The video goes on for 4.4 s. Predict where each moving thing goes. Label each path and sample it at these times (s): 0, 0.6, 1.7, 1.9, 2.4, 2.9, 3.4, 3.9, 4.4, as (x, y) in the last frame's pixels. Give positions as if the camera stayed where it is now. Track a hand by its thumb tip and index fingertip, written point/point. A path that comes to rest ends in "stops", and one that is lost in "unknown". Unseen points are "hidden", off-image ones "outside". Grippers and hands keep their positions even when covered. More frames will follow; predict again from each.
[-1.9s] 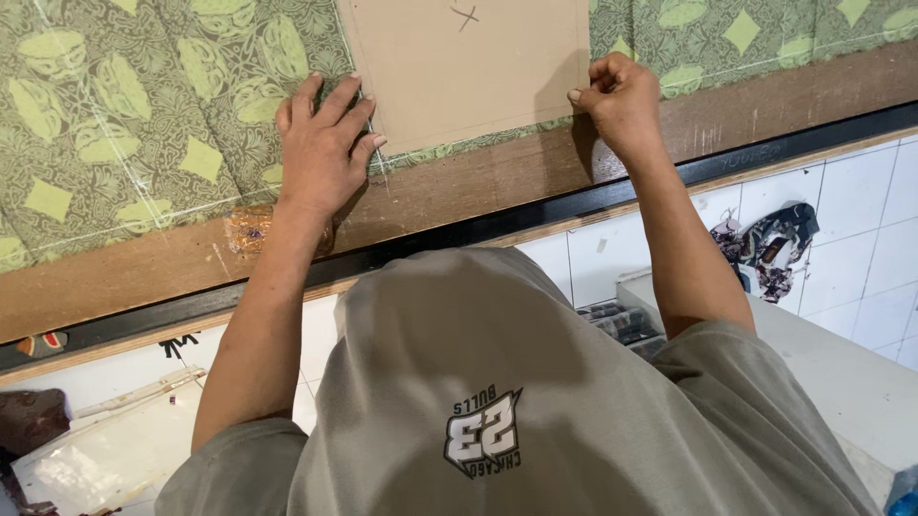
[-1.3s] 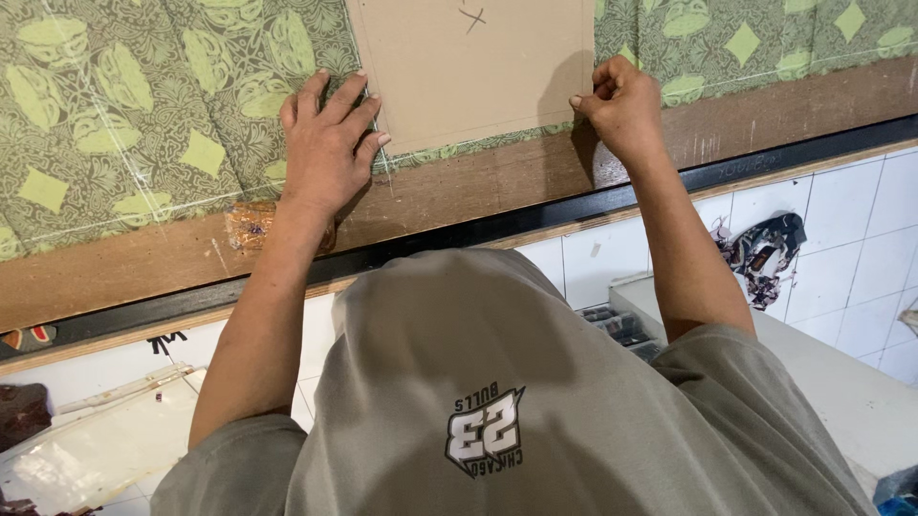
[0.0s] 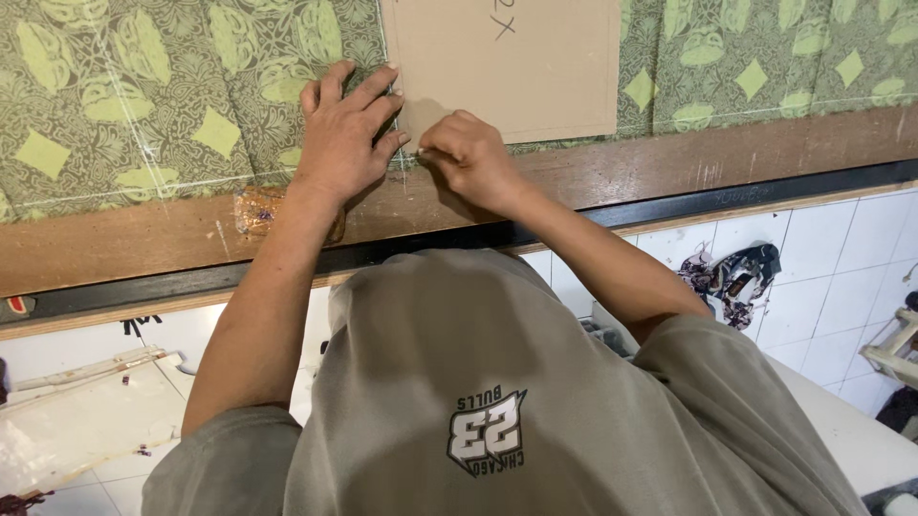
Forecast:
white tailor's chalk: (420, 151) hidden (594, 108) (593, 111) (540, 142) (547, 141) (558, 144) stops
right hand: (425, 155)/(429, 148) (412, 160)/(405, 154) (595, 112)/(604, 106) (593, 112)/(604, 107) (544, 141)/(548, 135) (551, 143)/(555, 140) (553, 152)/(562, 146) (553, 150)/(561, 147) (557, 147)/(563, 139)

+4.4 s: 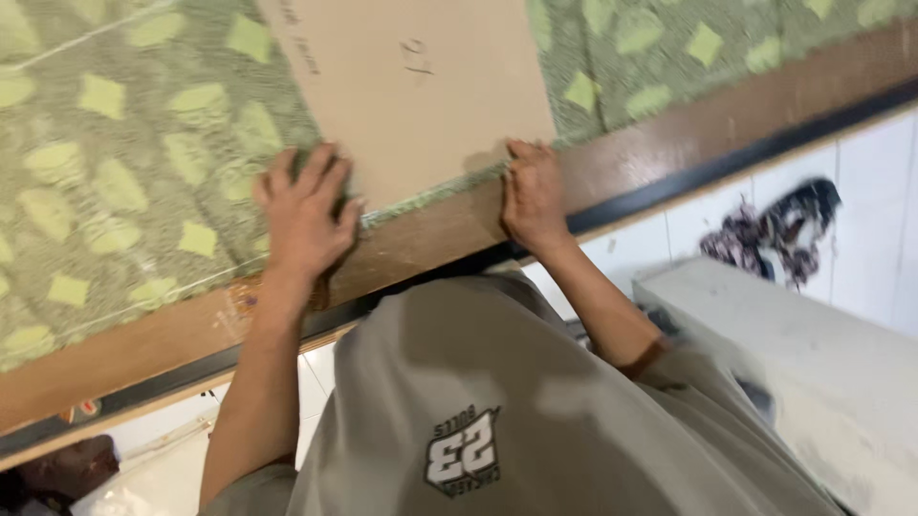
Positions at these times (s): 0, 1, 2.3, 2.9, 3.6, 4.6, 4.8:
white tailor's chalk: (508, 163) (505, 163) outside outside outside (507, 135) (545, 60)
left hand: (357, 200)/(344, 163) (333, 101)/(304, 48) (359, 50)/outside (360, 58)/(343, 13) (359, 41)/outside (500, 113)/(512, 51) (498, 115)/(512, 55)
right hand: (508, 171)/(509, 164) (507, 168)/(509, 163) outside outside outside (517, 144)/(516, 139) (551, 72)/(555, 71)

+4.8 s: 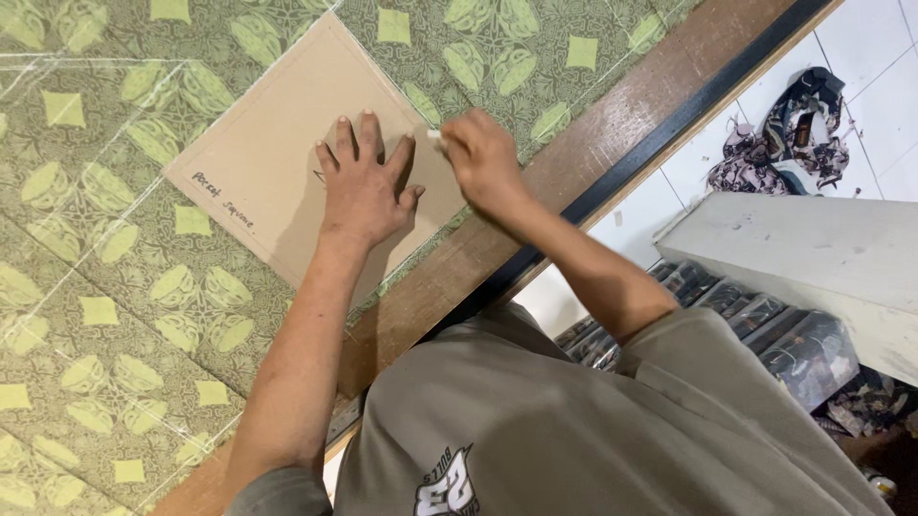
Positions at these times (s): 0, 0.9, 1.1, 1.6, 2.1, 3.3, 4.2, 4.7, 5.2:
square cardboard template marked 2X: (333, 172) (333, 172) (333, 172) (333, 172) (333, 172) (322, 194) (303, 201) (22, 361) outside
white tailor's chalk: (435, 135) (404, 91) (403, 89) (406, 90) (401, 91) (522, 235) (505, 208) (454, 243) (375, 295)
left hand: (417, 194)/(407, 140) (432, 191)/(424, 136) (438, 193)/(424, 134) (438, 193)/(425, 135) (440, 193)/(423, 134) (441, 234)/(427, 180) (253, 305)/(241, 312) (107, 488)/(90, 481) outside
right hand: (444, 142)/(448, 140) (411, 92)/(408, 86) (409, 90)/(407, 85) (412, 92)/(409, 86) (409, 92)/(412, 88) (526, 236)/(521, 226) (507, 213)/(503, 203) (465, 247)/(454, 244) (380, 300)/(372, 291)

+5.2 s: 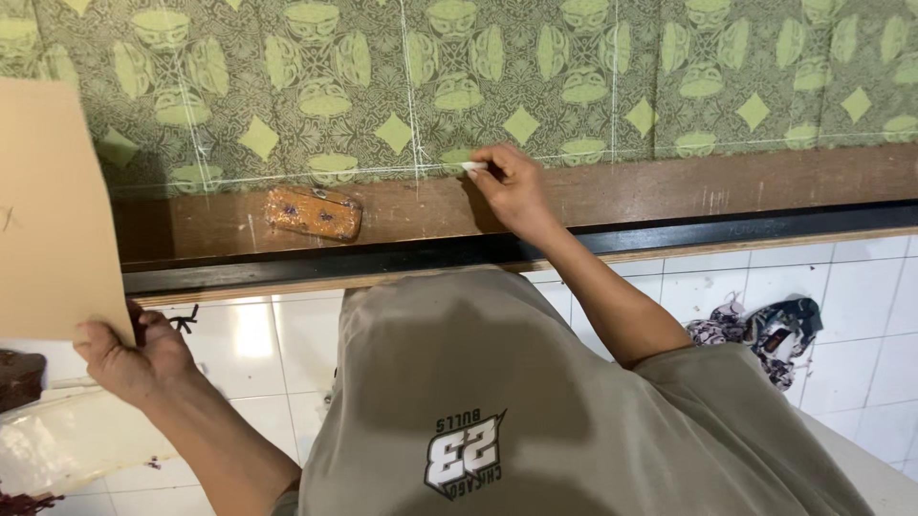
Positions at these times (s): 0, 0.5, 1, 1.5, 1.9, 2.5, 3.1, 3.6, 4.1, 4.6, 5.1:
square cardboard template marked 2X: (11, 215) outside outside outside outside outside outside outside outside outside outside
white tailor's chalk: (473, 166) (452, 122) (369, 183) (310, 176) (287, 175) (114, 181) (27, 201) hidden hidden hidden hidden
orange plastic-wrapped pattern weight: (313, 214) (313, 214) (313, 214) (310, 207) (287, 204) (104, 218) stops
left hand: (80, 325)/(80, 320) (57, 373)/(51, 369) outside outside outside outside outside outside outside outside outside
right hand: (474, 173)/(474, 161) (450, 125)/(452, 111) (378, 189)/(374, 182) (310, 240)/(302, 183) (277, 238)/(280, 182) (113, 234)/(110, 185) (26, 192)/(29, 188) outside outside outside outside

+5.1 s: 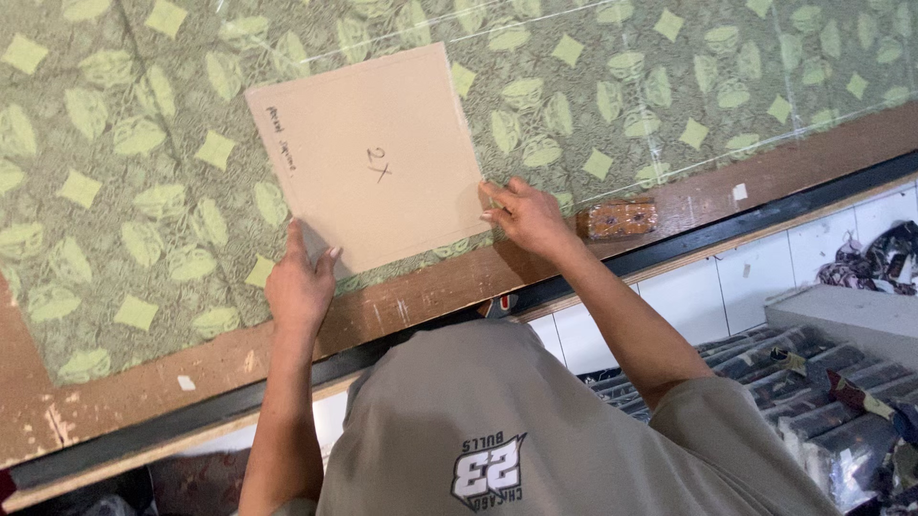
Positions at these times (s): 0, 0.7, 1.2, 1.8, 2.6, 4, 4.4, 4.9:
left hand: (336, 252)/(291, 222) (335, 252)/(290, 223) (338, 252)/(293, 224) (336, 257)/(294, 225) (331, 259)/(293, 224) (327, 259)/(295, 228) (327, 258)/(295, 227) (324, 270)/(318, 227)

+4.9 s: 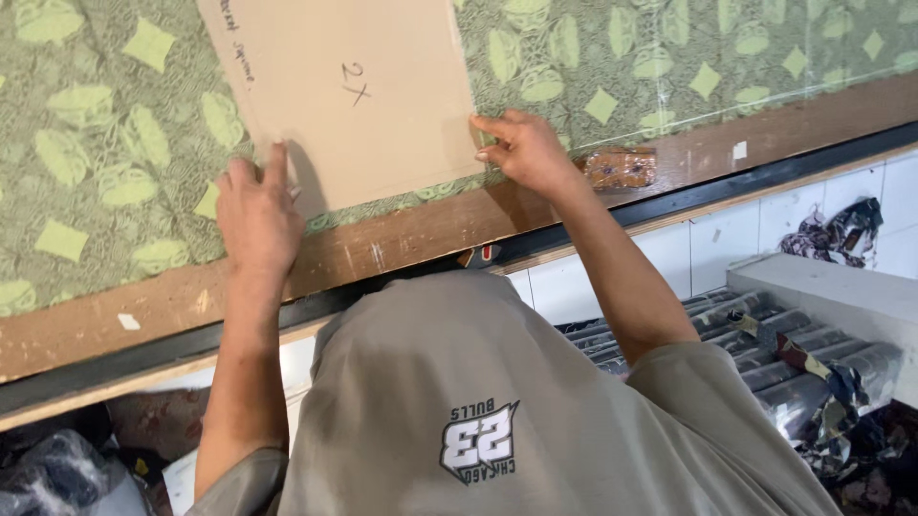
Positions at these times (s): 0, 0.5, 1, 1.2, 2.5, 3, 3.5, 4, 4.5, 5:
orange plastic-wrapped pattern weight: (618, 169) (618, 169) (618, 169) (618, 169) (406, 105) (414, 121) stops
left hand: (288, 202)/(280, 151) (354, 188)/(319, 141) (361, 188)/(352, 136) (368, 185)/(355, 137) (366, 187)/(355, 135) (337, 147)/(323, 110) (287, 56)/(257, 14) (290, 61)/(260, 10) (288, 56)/outside (282, 55)/outside
right hand: (479, 156)/(474, 117) (478, 157)/(473, 119) (478, 157)/(472, 119) (478, 157)/(475, 119) (406, 144)/(422, 84) (423, 37)/outside outside outside outside outside

